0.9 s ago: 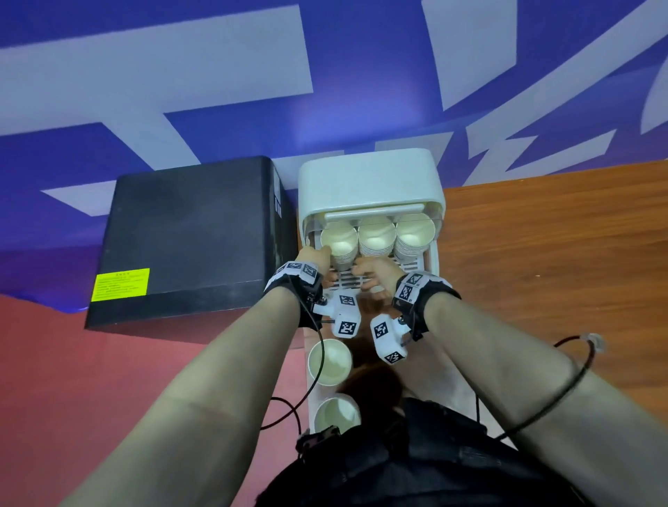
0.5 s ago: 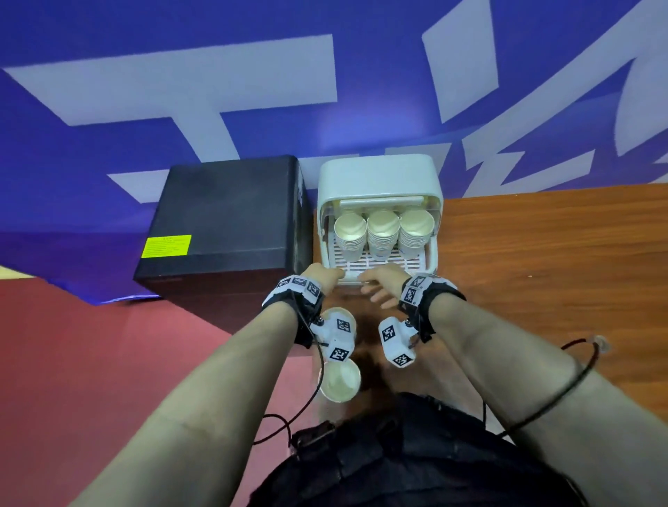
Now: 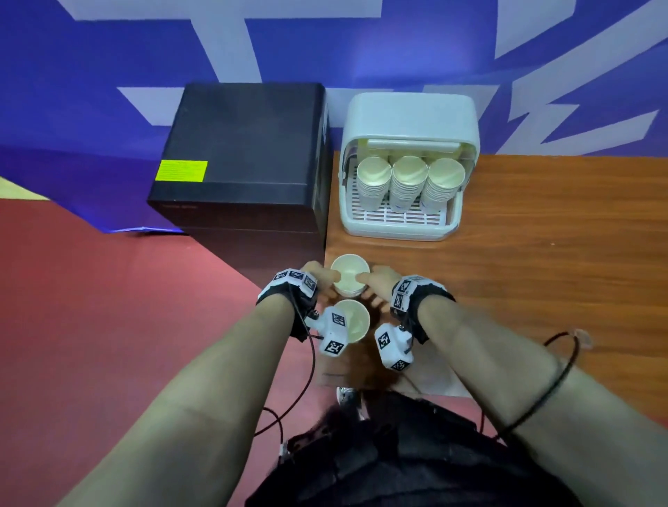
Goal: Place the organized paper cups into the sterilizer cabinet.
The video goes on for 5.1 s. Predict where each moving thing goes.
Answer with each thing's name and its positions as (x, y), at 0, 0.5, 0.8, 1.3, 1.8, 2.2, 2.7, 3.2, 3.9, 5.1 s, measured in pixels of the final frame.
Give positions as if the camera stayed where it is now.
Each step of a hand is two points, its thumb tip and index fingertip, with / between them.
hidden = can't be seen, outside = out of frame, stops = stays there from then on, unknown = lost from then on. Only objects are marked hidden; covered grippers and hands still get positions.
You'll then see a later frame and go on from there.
stack of white paper cups: (350, 275) (397, 225) (433, 195) (431, 198) (427, 205) stops
stack of white paper cups: (352, 320) (352, 320) (352, 320) (352, 320) (352, 320) (352, 320) (349, 322) (360, 297) (395, 196) (392, 197)
left hand: (336, 283)/(335, 290) (389, 219)/(377, 230) (424, 194)/(411, 206) (423, 198)/(417, 207) (414, 203)/(408, 211) (377, 244)/(376, 253) (339, 306)/(335, 312) (351, 292)/(343, 294) (386, 196)/(381, 193) (387, 200)/(367, 168)
right hand: (358, 275)/(363, 278) (405, 224)/(407, 242) (441, 195)/(443, 209) (443, 197)/(443, 208) (446, 204)/(445, 211) (419, 244)/(426, 248) (354, 313)/(364, 307) (369, 294)/(373, 290) (410, 195)/(415, 191) (433, 206)/(448, 180)

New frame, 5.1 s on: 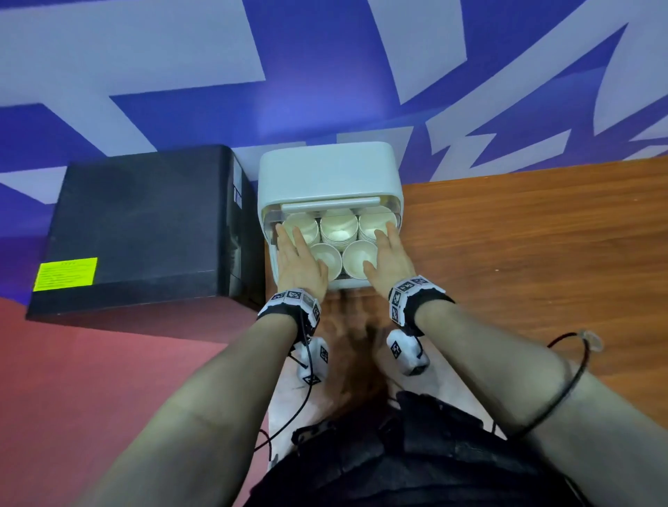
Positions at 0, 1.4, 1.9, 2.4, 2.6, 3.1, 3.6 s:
clear sterilizer lid with white handle: (330, 205) (324, 205) (326, 211) (330, 229) (330, 225) (332, 224) (334, 231)
left hand: (318, 260)/(291, 228) (344, 279)/(351, 242) (350, 273)/(347, 240) (350, 271)/(347, 236) (349, 271)/(345, 238) (334, 285)/(332, 248) (304, 266)/(305, 281)
right hand: (367, 260)/(379, 228) (365, 211)/(357, 200) (357, 214)/(360, 205) (360, 254)/(368, 246) (374, 234)/(391, 261) (373, 236)/(369, 256) (374, 246)/(370, 261)

